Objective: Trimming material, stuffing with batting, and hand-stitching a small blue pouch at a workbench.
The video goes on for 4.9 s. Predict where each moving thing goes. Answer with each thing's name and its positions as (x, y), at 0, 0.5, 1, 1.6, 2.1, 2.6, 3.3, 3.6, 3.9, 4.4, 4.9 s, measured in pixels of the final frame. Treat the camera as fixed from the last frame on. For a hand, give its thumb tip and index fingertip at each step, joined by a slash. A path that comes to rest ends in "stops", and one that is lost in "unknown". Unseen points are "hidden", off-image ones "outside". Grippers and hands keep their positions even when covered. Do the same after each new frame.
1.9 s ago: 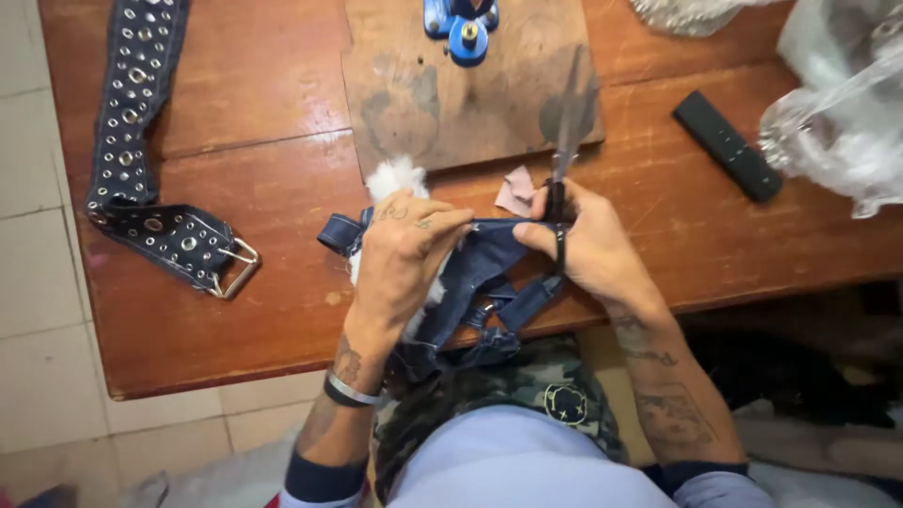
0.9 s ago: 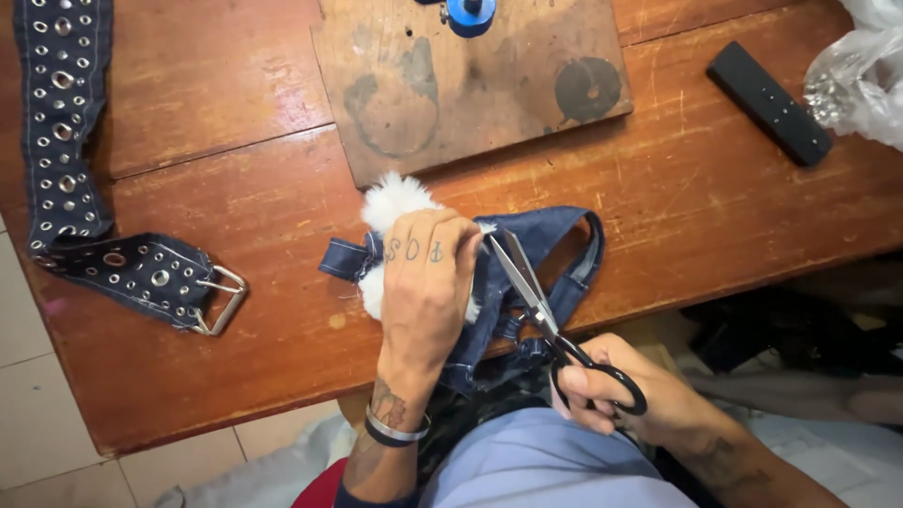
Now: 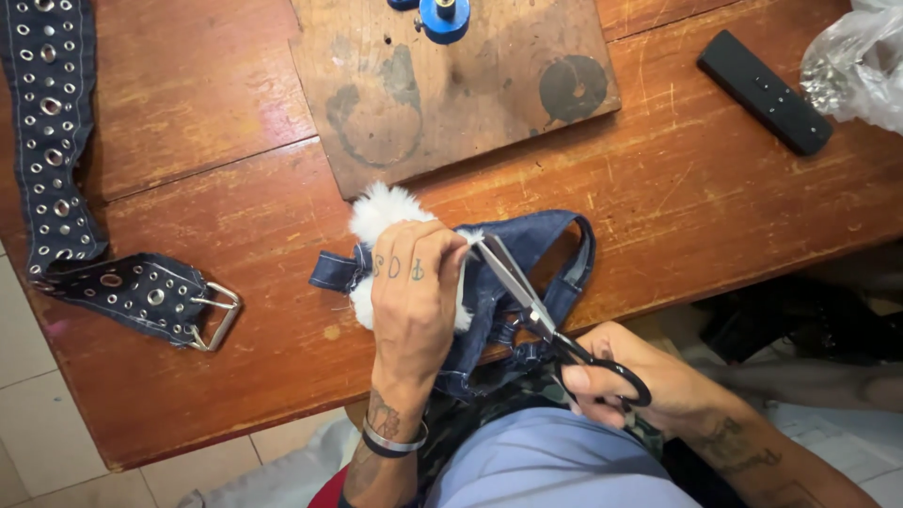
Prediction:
black-handled scissors: (543, 323) (537, 318) (536, 311) (579, 316) (704, 309) (497, 230) (614, 303) (535, 332) (537, 328) (534, 326) (520, 318)
blue denim pouch with white fur: (483, 294) (482, 291) (484, 284) (486, 301) (483, 320) (480, 324) (482, 310) (480, 306) (481, 303) stops
small pink fabric scrap: hidden hidden hidden (577, 394) (670, 361) (564, 194) (562, 351) (561, 415) (558, 408) hidden hidden
left hand: (465, 247)/(455, 240) (465, 249)/(456, 241) (470, 250)/(460, 241) (477, 259)/(460, 238) (464, 266)/(454, 253) (460, 283)/(456, 267) (457, 261)/(454, 254) stops
right hand: (566, 374)/(592, 401) (565, 371)/(576, 394) (561, 362)/(580, 385) (610, 384)/(616, 407) (678, 389)/(685, 375) (494, 261)/(535, 244) (601, 383)/(610, 357) (560, 393)/(584, 409) (565, 381)/(569, 403) (561, 373)/(580, 388) (543, 368)/(558, 385)

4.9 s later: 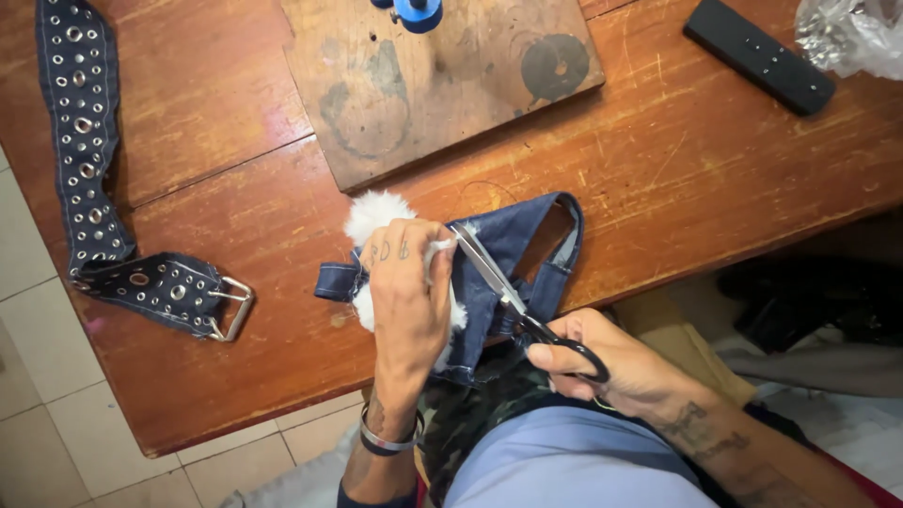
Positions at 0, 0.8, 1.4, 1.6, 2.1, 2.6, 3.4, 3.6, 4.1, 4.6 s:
black-handled scissors: (512, 303) (472, 211) (730, 211) (672, 231) (649, 126) (688, 252) (545, 171) (545, 161) (603, 211) (615, 230)
blue denim pouch with white fur: (470, 282) (471, 305) (495, 283) (477, 292) (481, 342) (496, 344) (482, 300) (478, 289) (451, 269) (443, 264)
small pink fabric scrap: hidden (508, 176) (656, 204) (612, 246) hidden hidden hidden hidden (531, 226) (542, 239)
left hand: (447, 250)/(443, 239) (451, 250)/(442, 239) (517, 307)/(486, 277) (475, 272)/(455, 252) (422, 279)/(424, 280) (475, 299)/(482, 270) (447, 267)/(486, 246) (443, 268)/(471, 244) (409, 242)/(407, 217) (365, 240)/(342, 222)
right hand: (534, 350)/(552, 369) (470, 248)/(496, 214) (605, 255)/(647, 239) (586, 304)/(615, 280) (561, 246)/(560, 224) (562, 317)/(610, 279) (489, 262)/(499, 239) (483, 249)/(493, 232) (528, 295)/(549, 271) (549, 303)/(566, 280)

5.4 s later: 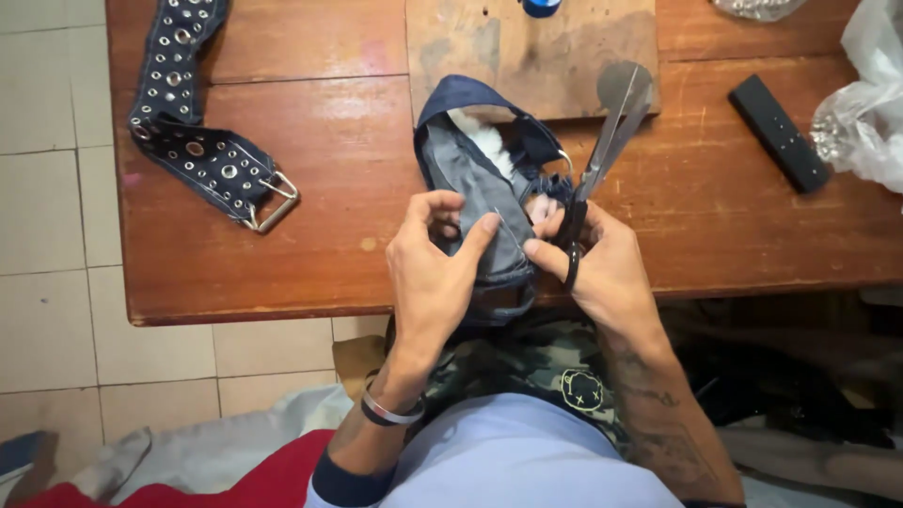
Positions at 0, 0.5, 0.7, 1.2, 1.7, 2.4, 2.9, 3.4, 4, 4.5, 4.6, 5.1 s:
black-handled scissors: (587, 183) (638, 215) (634, 235) (596, 244) (587, 244) (586, 237) (585, 234) (580, 233) (583, 236) (578, 237) (584, 237) (661, 259)
blue denim pouch with white fur: (487, 200) (476, 200) (476, 203) (475, 220) (480, 213) (480, 214) (480, 215) (479, 218) (483, 220) (484, 226) (480, 226) (479, 220)
small pink fabric scrap: (542, 210) (612, 223) (624, 249) (663, 193) (648, 199) (653, 185) (652, 188) (646, 183) (649, 181) (618, 194) (609, 203) (653, 246)
left hand: (490, 219)/(456, 201) (449, 207)/(421, 170) (456, 181)/(366, 132) (467, 204)/(460, 178) (470, 201)/(465, 174) (469, 199)/(460, 174) (468, 203)/(461, 174) (468, 205)/(461, 178) (470, 209)/(465, 181) (467, 211)/(468, 186) (463, 206)/(463, 181) (470, 205)/(463, 168)
right hand: (528, 246)/(546, 230) (601, 259)/(620, 246) (607, 305)/(631, 269) (633, 280)/(678, 226) (644, 268)/(651, 215) (652, 268)/(664, 209) (635, 275)/(661, 208) (628, 264)/(659, 202) (652, 263)/(657, 187) (612, 278)/(624, 196) (610, 302)/(648, 260) (663, 310)/(701, 284)

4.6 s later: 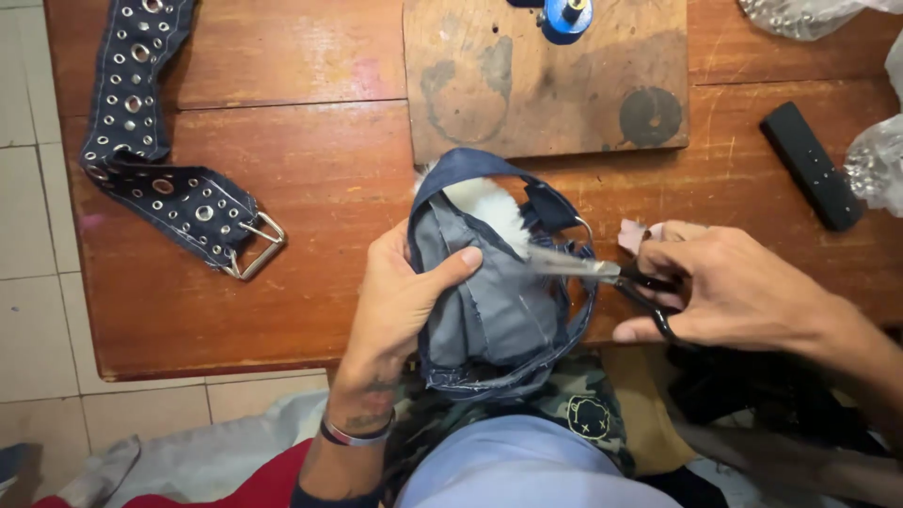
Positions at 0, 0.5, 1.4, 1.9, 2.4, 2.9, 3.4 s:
black-handled scissors: (604, 271) (686, 298) (548, 354) (532, 354) (528, 359) (527, 354) (528, 347)
blue denim pouch with white fur: (497, 277) (499, 280) (525, 276) (523, 275) (520, 278) (523, 274) (525, 270)
small pink fabric scrap: (634, 236) (677, 282) (533, 441) (509, 431) (506, 432) (504, 426) (504, 436)
left hand: (478, 256)/(476, 220) (490, 265)/(480, 215) (507, 265)/(480, 227) (506, 262)/(469, 228) stops
right hand: (632, 350)/(672, 298) (687, 357)/(726, 325) (622, 425)/(558, 434) (574, 435)/(531, 426) (573, 435)/(521, 432) (561, 423)/(525, 423) (583, 390)/(514, 399)

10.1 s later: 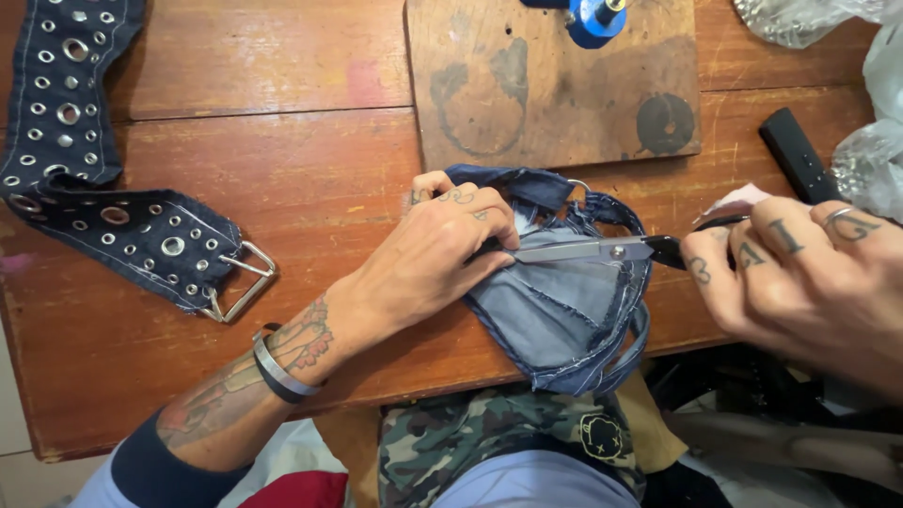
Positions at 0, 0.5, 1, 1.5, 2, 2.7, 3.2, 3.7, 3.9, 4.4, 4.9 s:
black-handled scissors: hidden hidden (604, 339) (582, 341) (581, 341) (573, 328) (573, 334) (572, 337) stops
small pink fabric scrap: hidden hidden (591, 430) (588, 412) (589, 425) (572, 404) (590, 415) (585, 400) (567, 417) stops

